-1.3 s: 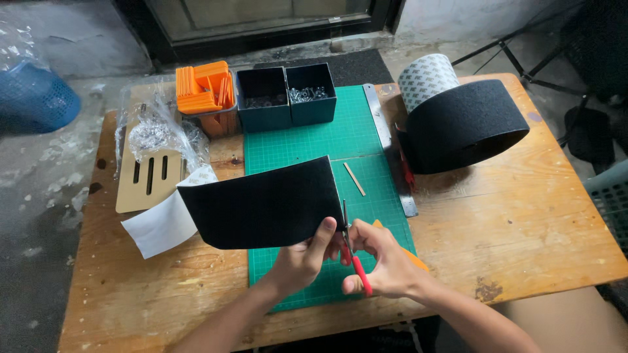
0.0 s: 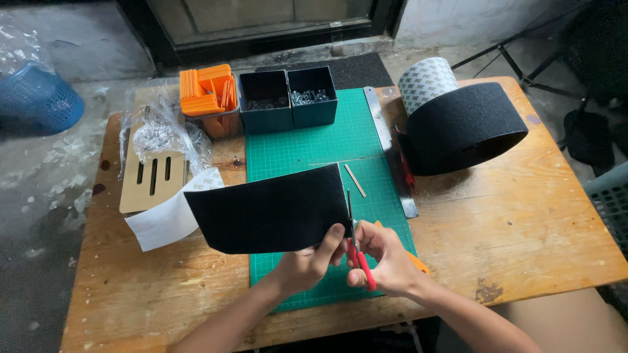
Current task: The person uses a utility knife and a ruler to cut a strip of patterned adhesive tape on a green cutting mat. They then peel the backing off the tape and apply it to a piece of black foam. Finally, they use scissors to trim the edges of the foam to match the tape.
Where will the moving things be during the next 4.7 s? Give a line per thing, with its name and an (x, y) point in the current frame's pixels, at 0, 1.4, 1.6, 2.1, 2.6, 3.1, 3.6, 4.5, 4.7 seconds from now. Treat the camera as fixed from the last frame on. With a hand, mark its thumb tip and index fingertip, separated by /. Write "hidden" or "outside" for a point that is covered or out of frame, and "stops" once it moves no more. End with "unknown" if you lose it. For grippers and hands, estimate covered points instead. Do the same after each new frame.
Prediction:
red-handled scissors: (354, 243) (361, 238) (363, 236) (364, 232) (365, 225) (368, 223) (370, 219) (385, 195) (368, 178)
black foam piece: (270, 212) (280, 220) (282, 221) (284, 222) (286, 223) (290, 225) (292, 226) (294, 218) (299, 198)
white backing paper strip with patterned underside: (168, 218) (175, 209) (176, 207) (178, 207) (179, 206) (181, 205) (181, 205) (183, 197) (185, 185)
left hand: (341, 228)/(341, 258) (350, 238)/(344, 273) (352, 240)/(350, 270) (353, 241)/(349, 274) (356, 244)/(348, 276) (360, 245)/(351, 278) (362, 248)/(348, 282) (357, 243)/(358, 277) (327, 207)/(374, 270)
right hand: (346, 280)/(359, 255) (354, 275)/(367, 252) (358, 272)/(369, 249) (356, 265)/(371, 249) (361, 260)/(373, 245) (366, 258)/(376, 241) (366, 256)/(378, 240) (364, 224)/(391, 211) (356, 221)/(395, 186)

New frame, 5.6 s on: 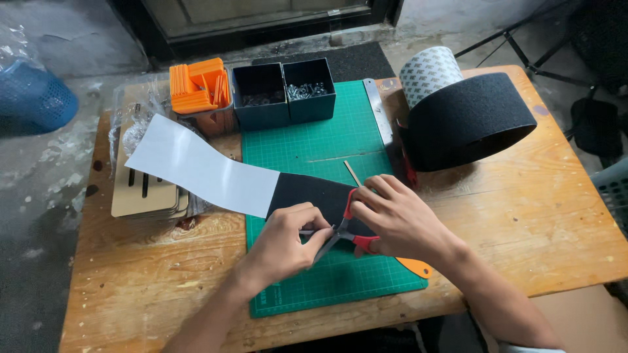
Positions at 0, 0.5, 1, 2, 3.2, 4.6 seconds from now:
red-handled scissors: (341, 231) (345, 224) (378, 179) (425, 155) (405, 159) (346, 273)
black foam piece: (319, 199) (319, 199) (319, 199) (357, 203) (316, 216) (275, 228)
white backing paper strip with patterned underside: (199, 171) (199, 171) (199, 171) (197, 165) (445, 259) (382, 208)
left hand: (329, 230)/(329, 235) (307, 194)/(312, 207) (336, 168)/(321, 182) (320, 201)/(319, 180) (354, 240)/(358, 269) (335, 241)/(330, 273)
right hand: (368, 244)/(359, 212) (376, 242)/(365, 205) (394, 211)/(401, 173) (396, 199)/(427, 153) (387, 192)/(388, 177) (340, 312)/(350, 290)

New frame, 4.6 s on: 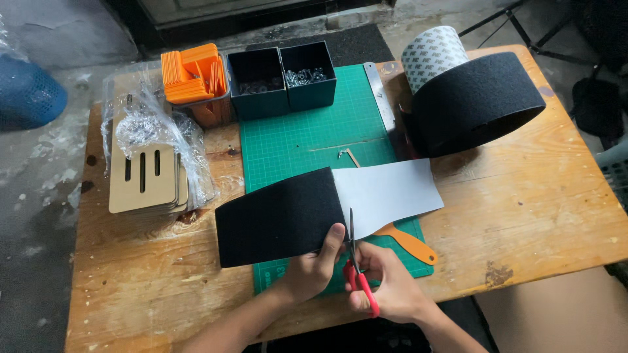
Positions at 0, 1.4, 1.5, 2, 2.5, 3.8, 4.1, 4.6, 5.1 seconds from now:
red-handled scissors: (353, 261) (356, 252) (356, 251) (356, 246) (362, 245) (365, 231) (365, 225) (354, 212) (356, 211)
black foam piece: (281, 218) (283, 222) (282, 221) (284, 224) (288, 228) (291, 238) (290, 239) (283, 224) (282, 219)
white backing paper strip with patterned underside: (389, 194) (388, 198) (387, 198) (393, 207) (386, 207) (384, 213) (379, 208) (368, 193) (411, 186)
left hand: (340, 229)/(336, 261) (349, 234)/(349, 255) (348, 233)/(348, 257) (351, 236)/(347, 268) (353, 239)/(346, 272) (362, 250)/(372, 257) (362, 250)/(374, 263) (348, 236)/(355, 250) (345, 233)/(349, 251)
right hand: (348, 301)/(357, 277) (351, 290)/(365, 272) (351, 288)/(366, 271) (352, 284)/(348, 265) (353, 277)/(353, 263) (357, 261)/(375, 267) (358, 256)/(372, 252) (350, 240)/(368, 245) (361, 240)/(358, 232)

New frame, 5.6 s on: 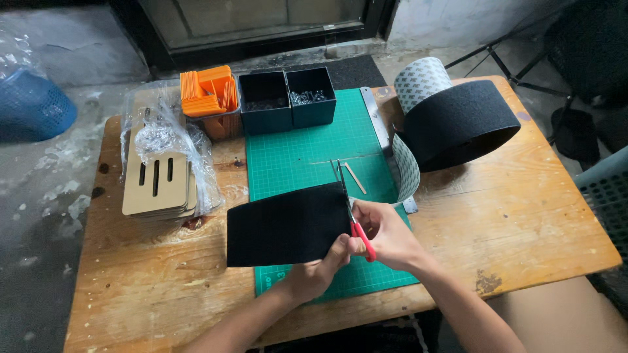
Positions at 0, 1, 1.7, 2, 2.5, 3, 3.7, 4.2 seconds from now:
red-handled scissors: (351, 216) (363, 202) (366, 179) (381, 128) (354, 136) (375, 266) (368, 272) (372, 271)
black foam piece: (289, 226) (292, 224) (300, 230) (319, 200) (338, 250) (321, 229) (320, 228) (324, 231)
left hand: (348, 236)/(352, 256) (350, 241)/(354, 250) (359, 267)/(361, 240) (337, 341)/(341, 311) (337, 236)/(332, 242) (316, 218)/(290, 242) (322, 220)/(288, 247) (326, 225)/(292, 250)
right hand: (346, 244)/(363, 233) (352, 223)/(360, 227) (341, 214)/(366, 200) (368, 173)/(374, 150) (341, 170)/(347, 163) (364, 304)/(374, 271) (352, 307)/(376, 282) (362, 306)/(379, 284)

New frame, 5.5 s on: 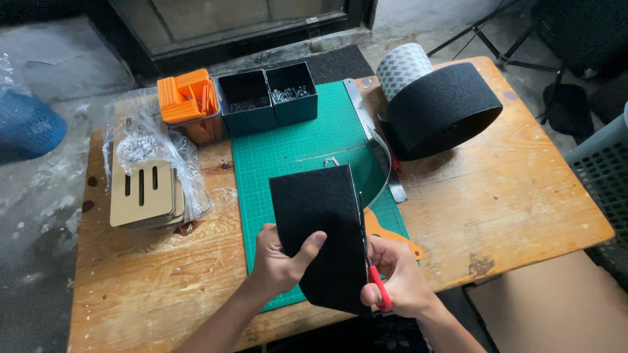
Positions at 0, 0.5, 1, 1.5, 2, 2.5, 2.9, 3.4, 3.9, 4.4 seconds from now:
red-handled scissors: (369, 259) (369, 264) (372, 261) (376, 259) (379, 258) (381, 255) (381, 252) (384, 248) (386, 245) (389, 241)
black foam piece: (321, 237) (319, 235) (325, 241) (329, 248) (331, 249) (336, 254) (337, 256) (339, 260) (341, 264) (343, 266)
left hand: (324, 235)/(308, 252) (321, 230)/(304, 251) (326, 237)/(305, 259) (330, 242)/(325, 247) (334, 245)/(316, 260) (337, 249)/(314, 264) (340, 251)/(317, 265) (342, 253)/(313, 269) (345, 257)/(316, 271) (346, 258)/(320, 273)
right hand: (368, 294)/(374, 274) (363, 304)/(366, 277) (367, 296)/(375, 274) (373, 295)/(380, 274) (374, 293)/(379, 272) (375, 288)/(384, 271) (377, 285)/(384, 268) (379, 281)/(384, 265) (379, 276)/(384, 261) (377, 268)/(392, 257)

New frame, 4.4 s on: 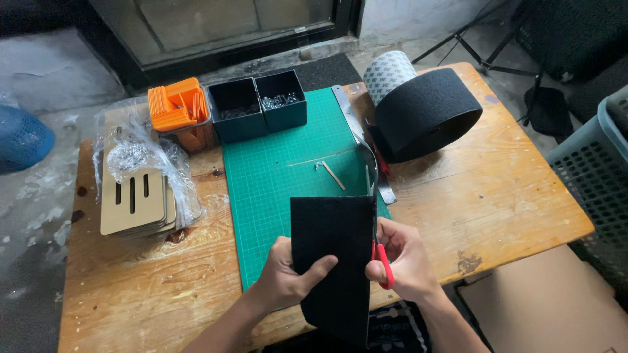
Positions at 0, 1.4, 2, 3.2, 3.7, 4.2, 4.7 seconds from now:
red-handled scissors: (377, 239) (360, 274) (362, 276) (359, 275) (360, 275) (360, 271) (360, 265)
black foam piece: (334, 266) (307, 235) (309, 236) (306, 235) (308, 236) (310, 239) (314, 242)
left hand: (336, 258)/(311, 273) (303, 218)/(276, 248) (305, 219)/(280, 248) (304, 220)/(272, 248) (307, 222)/(272, 250) (310, 223)/(286, 250) (315, 227)/(291, 252)
right hand: (365, 265)/(381, 255) (356, 310)/(375, 286) (357, 306)/(372, 287) (350, 305)/(372, 285) (357, 303)/(374, 287) (356, 300)/(376, 286) (355, 291)/(373, 281)

